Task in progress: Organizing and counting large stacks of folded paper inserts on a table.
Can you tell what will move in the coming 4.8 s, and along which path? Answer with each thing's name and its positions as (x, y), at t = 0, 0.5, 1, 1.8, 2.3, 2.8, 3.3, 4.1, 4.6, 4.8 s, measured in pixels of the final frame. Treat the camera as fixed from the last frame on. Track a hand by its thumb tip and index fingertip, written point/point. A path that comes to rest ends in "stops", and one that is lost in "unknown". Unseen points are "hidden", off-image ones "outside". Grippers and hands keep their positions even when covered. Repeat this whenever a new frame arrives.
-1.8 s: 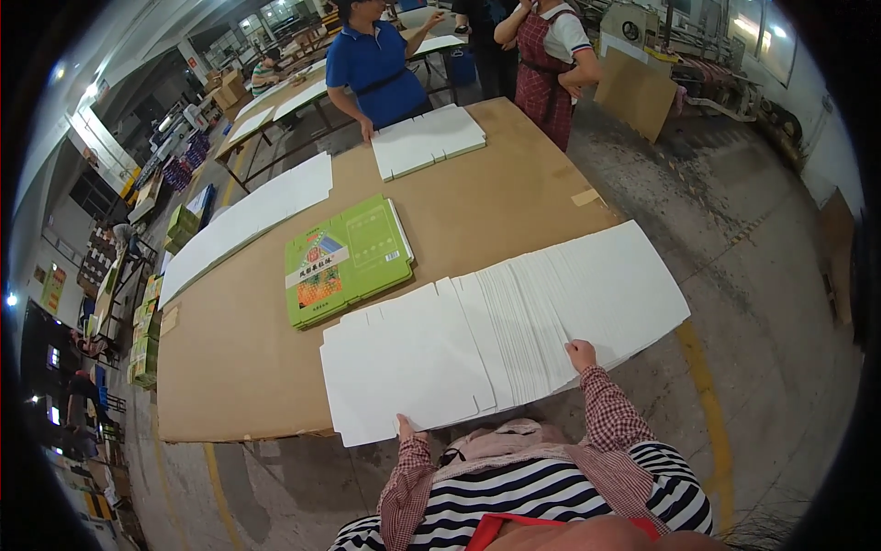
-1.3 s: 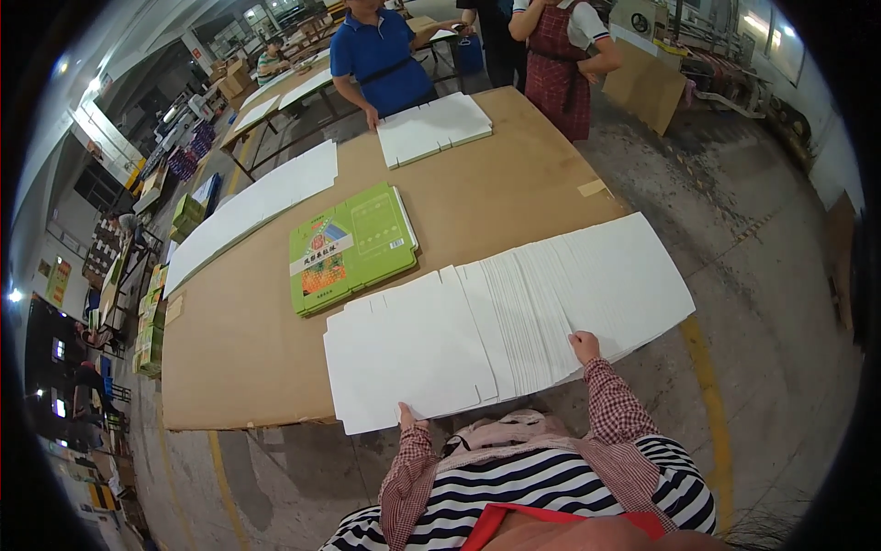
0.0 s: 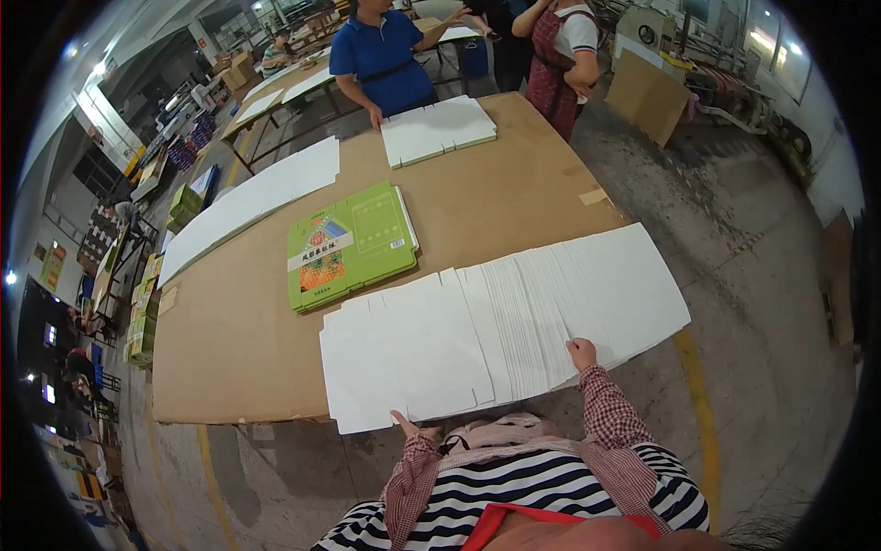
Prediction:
right hand: (568, 343)/(575, 351) (567, 343)/(573, 352) (565, 343)/(570, 352) (563, 349)/(567, 356) (561, 347)/(563, 353) (573, 363)/(576, 361) (568, 359)/(577, 358) (559, 347)/(566, 350) stops

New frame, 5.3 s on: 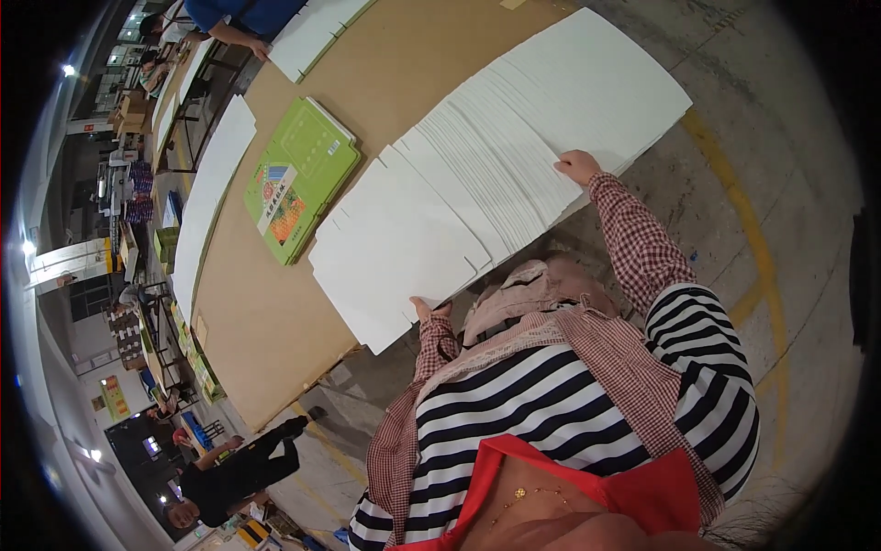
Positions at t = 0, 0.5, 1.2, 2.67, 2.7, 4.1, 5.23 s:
left hand: (408, 298)/(422, 286) (410, 297)/(423, 286) (409, 297)/(423, 290) (411, 297)/(423, 288) (411, 297)/(424, 288) (407, 299)/(425, 290) (435, 282)/(413, 247)
right hand: (557, 166)/(569, 170) (560, 164)/(569, 164) (555, 156)/(567, 163) (545, 187)/(552, 182) (544, 187)/(552, 182) (543, 192)/(552, 189) (540, 199)/(551, 192)

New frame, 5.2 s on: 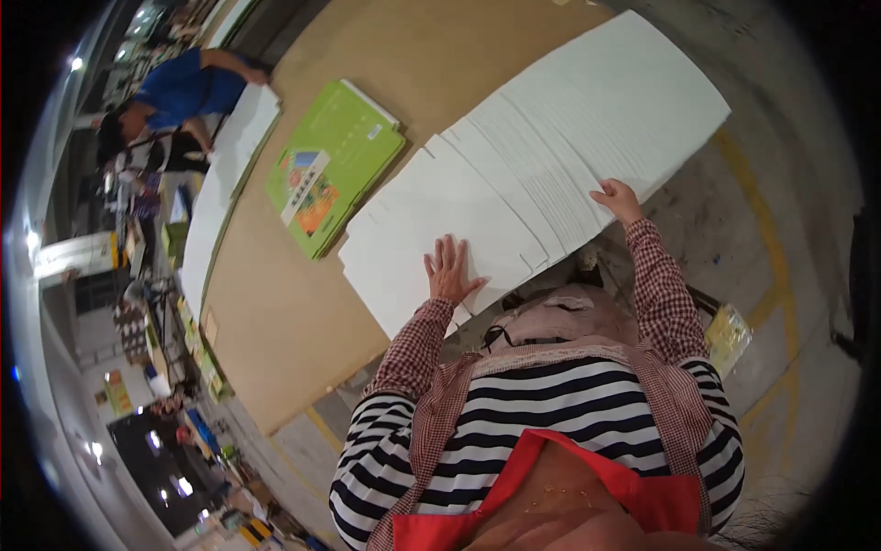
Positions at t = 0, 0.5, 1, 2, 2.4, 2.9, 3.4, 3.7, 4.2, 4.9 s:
stack of white die-cut paper inserts: (465, 218) (468, 218) (468, 226) (465, 217) (456, 222) (450, 224) (448, 228) (453, 228) (446, 230) (440, 235)
left hand: (483, 278)/(462, 241) (496, 280)/(476, 238) (505, 313)/(506, 280) (483, 310)/(484, 277) (482, 312)/(481, 279) (479, 313)/(477, 281) (474, 314)/(474, 282) (473, 314)/(473, 284) stops
right hand: (595, 197)/(603, 190) (607, 199)/(603, 190) (605, 229)/(604, 214) (586, 226)/(590, 215) (584, 217)/(585, 206) (581, 214)/(589, 200) (581, 211)/(593, 198) (590, 211)/(592, 202) stops

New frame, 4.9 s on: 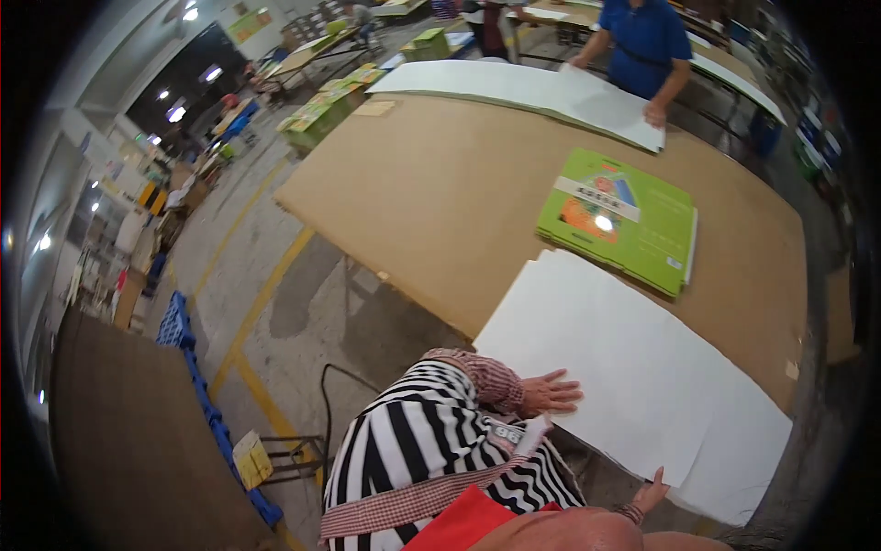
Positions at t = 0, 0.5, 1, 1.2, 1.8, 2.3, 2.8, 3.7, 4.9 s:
stack of white die-cut paper inserts: (606, 358) (603, 359) (598, 360) (608, 363) (615, 375) (618, 373) stops
right hand: (664, 471)/(669, 469) (669, 465)/(664, 465) (666, 462)/(663, 471) (660, 475)/(658, 482) (683, 466)/(677, 472) (674, 463)/(671, 472) (674, 462)/(673, 470) (664, 472)/(670, 475) (683, 462)/(678, 469)

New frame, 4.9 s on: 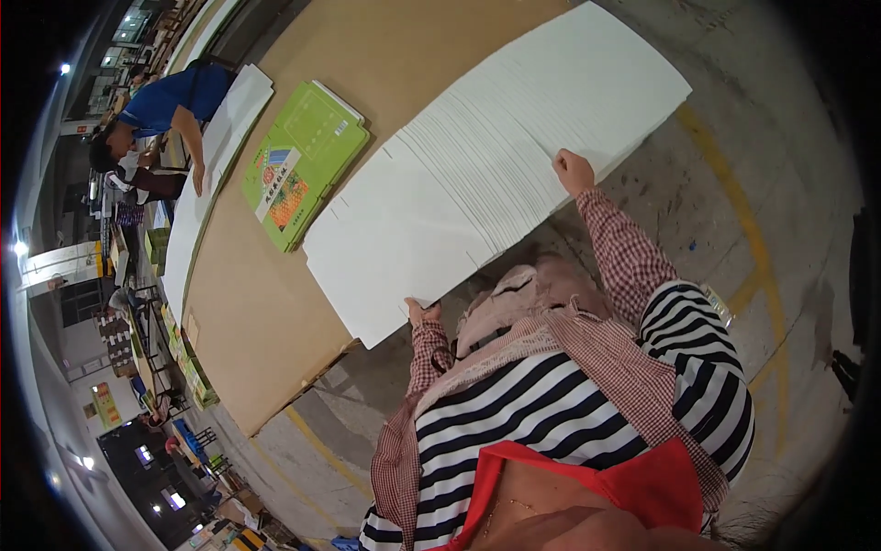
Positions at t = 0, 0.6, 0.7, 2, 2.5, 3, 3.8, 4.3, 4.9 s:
stack of white die-cut paper inserts: (427, 209) (428, 211) (430, 209) (423, 214) (422, 211) (417, 216) (417, 218) stops
right hand: (555, 161)/(563, 168) (542, 167)/(552, 170) (543, 166)/(552, 170) (541, 172)/(551, 179) (542, 176)/(553, 174) (535, 171)/(546, 178) (534, 178)/(544, 184) (532, 181)/(543, 184) (528, 179)/(536, 182)

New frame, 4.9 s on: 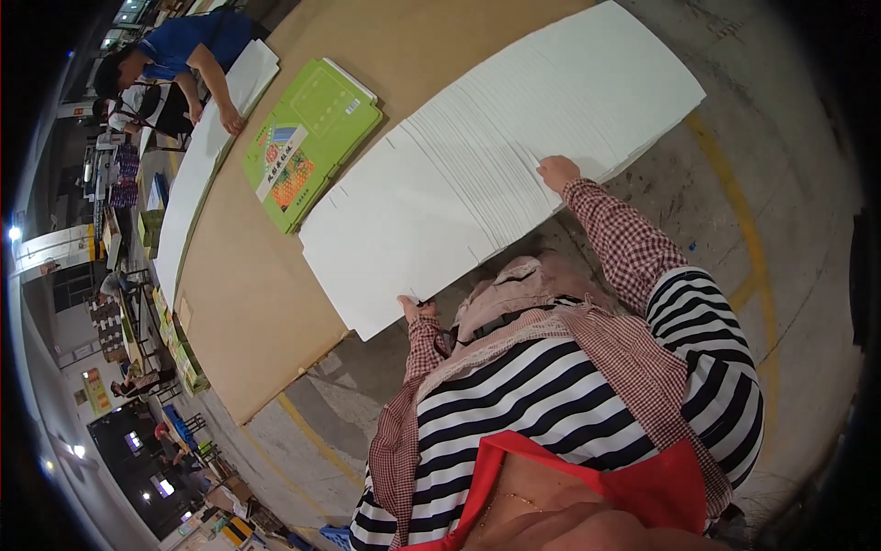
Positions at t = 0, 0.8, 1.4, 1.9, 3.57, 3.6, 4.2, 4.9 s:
stack of white die-cut paper inserts: (420, 209) (413, 214) (411, 215) (408, 218) (405, 224) (402, 223) (410, 222) (395, 234)
left hand: (396, 299)/(410, 293) (402, 296)/(415, 289) (394, 303)/(407, 295) (391, 302)/(406, 298) (424, 299)/(409, 269) (425, 299)/(410, 270) unknown
right hand: (539, 170)/(547, 174) (534, 170)/(546, 175) (522, 185)/(534, 189) (522, 187)/(534, 188) (561, 194)/(543, 190) (555, 195)/(541, 193) (529, 203)/(535, 201) (525, 207)/(531, 200)

